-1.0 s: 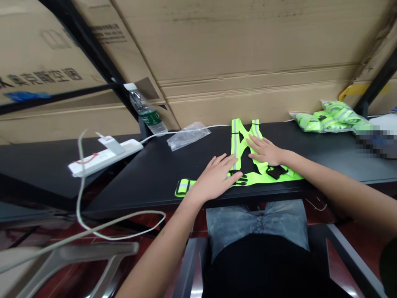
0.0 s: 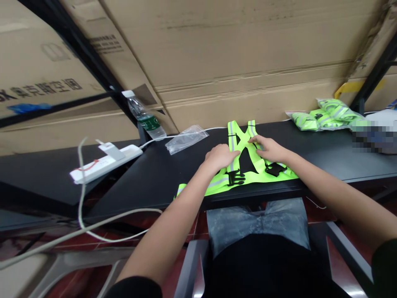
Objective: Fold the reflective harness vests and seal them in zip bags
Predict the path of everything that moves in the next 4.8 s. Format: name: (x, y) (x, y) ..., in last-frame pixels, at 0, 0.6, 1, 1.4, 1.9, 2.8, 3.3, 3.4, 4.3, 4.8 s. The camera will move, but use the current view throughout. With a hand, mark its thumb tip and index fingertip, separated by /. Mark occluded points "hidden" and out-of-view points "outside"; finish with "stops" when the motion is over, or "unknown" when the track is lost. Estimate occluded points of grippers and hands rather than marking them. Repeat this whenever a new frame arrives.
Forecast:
left hand: (240, 151)/(232, 155) (241, 146)/(233, 143) (241, 146)/(232, 144) (242, 147)/(239, 150) (254, 149)/(253, 148) (249, 150)/(249, 142) (253, 150)/(248, 140) (254, 150)/(247, 140) (242, 189)/(240, 177) (242, 192)/(244, 177)
right hand: (257, 150)/(248, 143) (261, 142)/(261, 144) (261, 151)/(263, 144) (260, 149)/(256, 145) (259, 157)/(257, 154) (254, 158)/(250, 149) (258, 143)/(253, 140) (261, 137)/(256, 136) (279, 177)/(265, 172) (277, 176)/(271, 168)

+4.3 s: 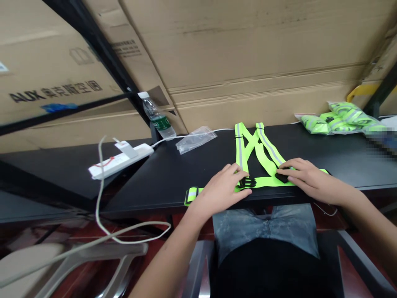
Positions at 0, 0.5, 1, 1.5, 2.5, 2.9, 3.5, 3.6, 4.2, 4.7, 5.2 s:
left hand: (252, 191)/(250, 178) (252, 194)/(253, 179) (257, 185)/(259, 175) (265, 196)/(267, 187) (267, 191)/(263, 182) (268, 194)/(263, 169) (269, 191)/(271, 156) (269, 191)/(270, 155) (268, 189)/(268, 170) (280, 201)/(277, 183) (268, 200)/(269, 205)
right hand: (290, 180)/(275, 175) (288, 179)/(280, 170) (290, 185)/(279, 176) (286, 182)/(280, 176) (275, 185)/(271, 179) (272, 186)/(266, 182) (269, 187)/(257, 167) (268, 186)/(257, 166) (296, 184)/(293, 168) (313, 172)/(318, 175) (269, 176)/(261, 175)

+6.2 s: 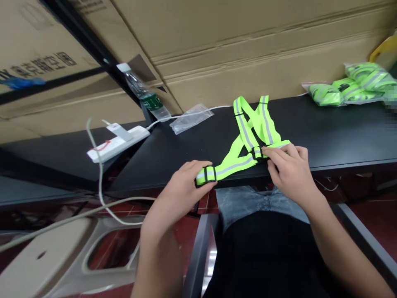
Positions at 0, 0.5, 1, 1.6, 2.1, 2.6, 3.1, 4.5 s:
neon green reflective harness vest: (253, 141) (255, 134) (260, 127) (258, 126) (255, 131) (254, 131) (253, 130) (255, 134)
left hand: (212, 180)/(211, 164) (222, 120)/(227, 127) unknown
right hand: (271, 159)/(263, 155) (270, 162)/(262, 154) (271, 164)/(263, 154) (279, 168)/(269, 165) (281, 158)/(271, 154) (278, 155)/(269, 149) (276, 157)/(268, 154) (268, 164)/(273, 158)

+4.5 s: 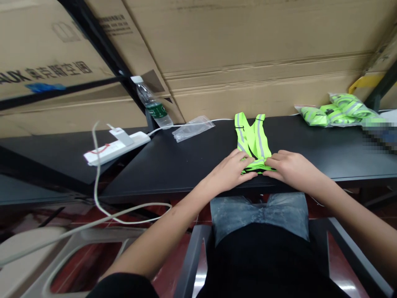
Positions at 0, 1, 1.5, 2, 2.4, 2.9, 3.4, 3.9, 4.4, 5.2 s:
neon green reflective harness vest: (253, 147) (255, 152) (253, 151) (255, 150) (255, 147) (256, 144) (254, 145) (255, 144) (256, 140) (257, 138)
left hand: (256, 174)/(254, 165) (253, 160)/(251, 161) (255, 187)/(249, 158) (250, 172)/(249, 161) (246, 163)/(245, 162) (246, 144)/(245, 143) (257, 167)/(256, 148) (252, 156)/(251, 147) (249, 134)/(244, 132) (251, 131)/(253, 131)
right hand: (264, 175)/(269, 170) (261, 166)/(270, 166) (261, 163)/(264, 162) (267, 174)/(263, 164) (269, 167)/(263, 161) (268, 148)/(267, 145) (268, 160)/(270, 158) (269, 157)/(267, 153) (264, 137)/(266, 142) (264, 136)/(261, 135)

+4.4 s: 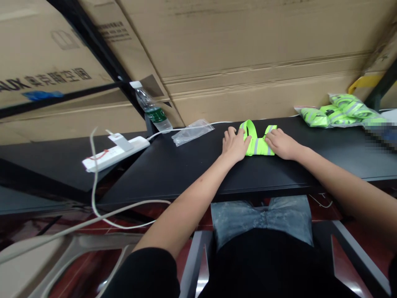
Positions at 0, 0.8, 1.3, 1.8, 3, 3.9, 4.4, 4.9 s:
left hand: (251, 136)/(245, 135) (252, 134)/(254, 133) (252, 136)/(251, 134) (251, 135)/(252, 128) (256, 135)/(259, 131) (256, 138)/(251, 142) (255, 138)/(251, 135) (252, 131)/(251, 135)
right hand: (266, 140)/(268, 145) (266, 138)/(263, 137) (265, 138)/(262, 139) (264, 139)/(254, 137) (263, 140)/(258, 134) (258, 159)/(262, 144) (258, 154)/(256, 141) (256, 141)/(262, 144)

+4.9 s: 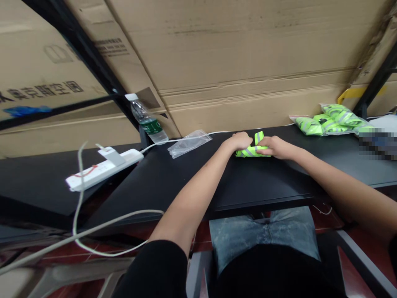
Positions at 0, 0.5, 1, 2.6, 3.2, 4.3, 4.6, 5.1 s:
neon green reflective harness vest: (254, 148) (252, 146) (254, 147) (253, 144) (249, 135) (224, 126) (225, 126) (236, 122)
left hand: (251, 141)/(249, 144) (241, 128)/(243, 134) (257, 158)/(249, 151) (260, 151)/(251, 138) (252, 142)/(249, 131) (220, 114)/(226, 123) (220, 116)/(225, 119) (241, 119)/(239, 121)
right hand: (256, 151)/(261, 154) (251, 141)/(264, 139) (251, 145)/(254, 146) (255, 134)/(255, 137) (259, 122)/(252, 129) (235, 137)/(239, 142) (236, 135)/(237, 126) (250, 124)/(241, 129)

